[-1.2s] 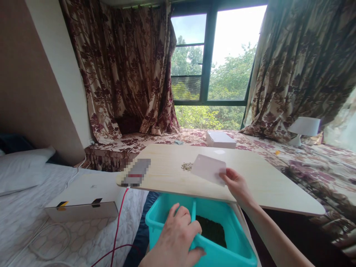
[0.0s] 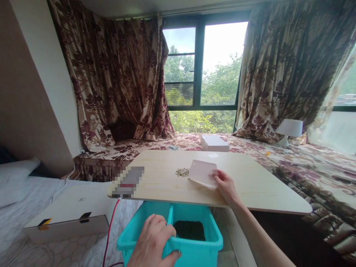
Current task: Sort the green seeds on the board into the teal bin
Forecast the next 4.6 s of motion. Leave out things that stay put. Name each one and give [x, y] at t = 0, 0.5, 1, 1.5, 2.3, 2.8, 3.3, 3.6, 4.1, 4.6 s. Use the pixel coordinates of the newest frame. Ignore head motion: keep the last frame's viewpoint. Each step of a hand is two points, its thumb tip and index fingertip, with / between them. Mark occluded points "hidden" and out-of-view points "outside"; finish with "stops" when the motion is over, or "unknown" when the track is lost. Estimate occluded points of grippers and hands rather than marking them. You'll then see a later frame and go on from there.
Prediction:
white plastic tray: [203, 173] [203, 175] [203, 175] [202, 176] [204, 176] [200, 177] [193, 185] [211, 170] [208, 172] [206, 172]
teal two-compartment bin: [170, 237] [170, 239] [169, 239] [169, 240] [169, 241] [165, 239] [163, 239] [173, 242] [179, 244] [179, 244]
left hand: [171, 253]/[174, 240] [172, 253]/[174, 242] [171, 254]/[173, 243] [171, 254]/[173, 243] [171, 251]/[173, 242] [169, 248]/[170, 239] [167, 245]/[167, 237] [177, 253]/[177, 242] [181, 261]/[182, 247] [180, 260]/[181, 247]
right hand: [213, 174]/[211, 170] [214, 175]/[212, 171] [213, 174]/[211, 171] [212, 174]/[211, 171] [214, 174]/[213, 171] [210, 175]/[209, 174] [204, 181]/[202, 179] [219, 172]/[219, 170] [216, 172]/[215, 169] [214, 172]/[213, 170]

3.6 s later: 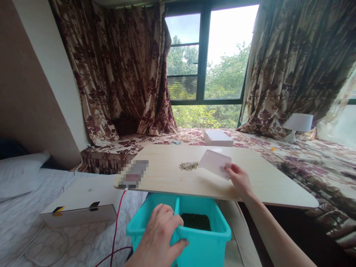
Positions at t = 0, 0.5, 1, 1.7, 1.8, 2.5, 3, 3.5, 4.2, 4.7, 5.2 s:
white plastic tray: [215, 164] [212, 166] [210, 166] [209, 168] [208, 168] [206, 168] [206, 180] [203, 171] [211, 170] [194, 184] [206, 165]
teal two-compartment bin: [178, 230] [184, 233] [183, 232] [183, 233] [183, 232] [179, 231] [178, 230] [177, 230] [199, 232] [200, 232] [176, 229]
left hand: [181, 240]/[182, 230] [186, 248]/[186, 235] [185, 247]/[186, 235] [184, 246]/[186, 235] [184, 246]/[186, 235] [181, 243]/[182, 234] [181, 241]/[182, 233] [180, 241]/[181, 232] [207, 247]/[203, 234] [207, 245]/[204, 234] [180, 238]/[181, 229]
right hand: [223, 166]/[223, 164] [220, 166]/[219, 163] [218, 165]/[217, 164] [218, 167]/[217, 165] [218, 166]/[217, 164] [216, 167]/[214, 166] [217, 173]/[214, 172] [213, 170]/[211, 170] [218, 172]/[218, 170] [205, 183]/[205, 186] [216, 165]/[214, 166]

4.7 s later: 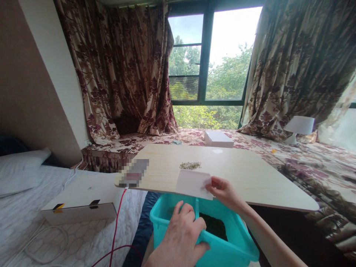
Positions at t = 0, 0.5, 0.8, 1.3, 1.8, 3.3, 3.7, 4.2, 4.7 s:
white plastic tray: [194, 184] [207, 165] [206, 166] [207, 167] [210, 169] [209, 169] [209, 169] [206, 169] [198, 165]
teal two-compartment bin: [200, 232] [176, 228] stops
left hand: [207, 245]/[204, 234] [179, 238]/[181, 229] [178, 236]/[180, 228] [178, 236]/[180, 228] [178, 237]/[181, 229] [178, 236]/[181, 230] [178, 238]/[180, 230] stops
right hand: [205, 184]/[205, 186] [217, 166]/[214, 167] [216, 166]/[214, 168] [217, 166]/[215, 168] [220, 166]/[218, 167] [219, 167]/[218, 170] [220, 167]/[218, 171] [216, 168]/[216, 172] [208, 162]/[207, 165]

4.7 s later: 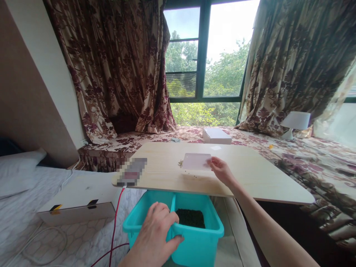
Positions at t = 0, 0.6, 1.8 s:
white plastic tray: [197, 162] [199, 165] [209, 174]
right hand: [207, 159]/[206, 162] [208, 160]/[208, 165] [221, 169]/[221, 175]

